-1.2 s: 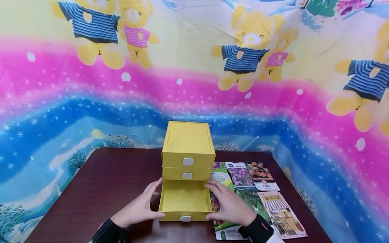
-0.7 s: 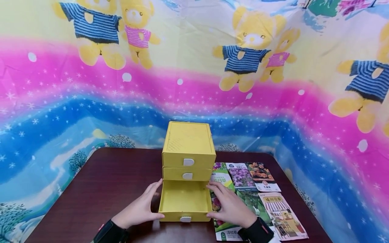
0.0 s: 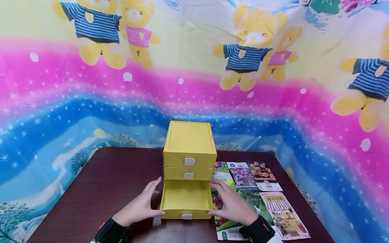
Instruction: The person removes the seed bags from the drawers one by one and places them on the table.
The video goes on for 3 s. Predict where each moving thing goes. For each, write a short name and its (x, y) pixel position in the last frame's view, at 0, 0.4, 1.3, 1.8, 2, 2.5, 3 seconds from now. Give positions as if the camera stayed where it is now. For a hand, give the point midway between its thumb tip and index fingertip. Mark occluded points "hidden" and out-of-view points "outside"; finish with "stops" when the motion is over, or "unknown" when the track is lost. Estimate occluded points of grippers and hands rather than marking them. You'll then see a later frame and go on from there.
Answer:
yellow drawer with white handle: (187, 201) (187, 199) (187, 196) (187, 195) (187, 193) (188, 191) (187, 189)
left hand: (164, 194) (164, 193) (166, 189) (166, 186) (166, 185) (166, 183) (166, 180)
right hand: (209, 197) (209, 195) (209, 189) (208, 186) (208, 185) (208, 182) (207, 181)

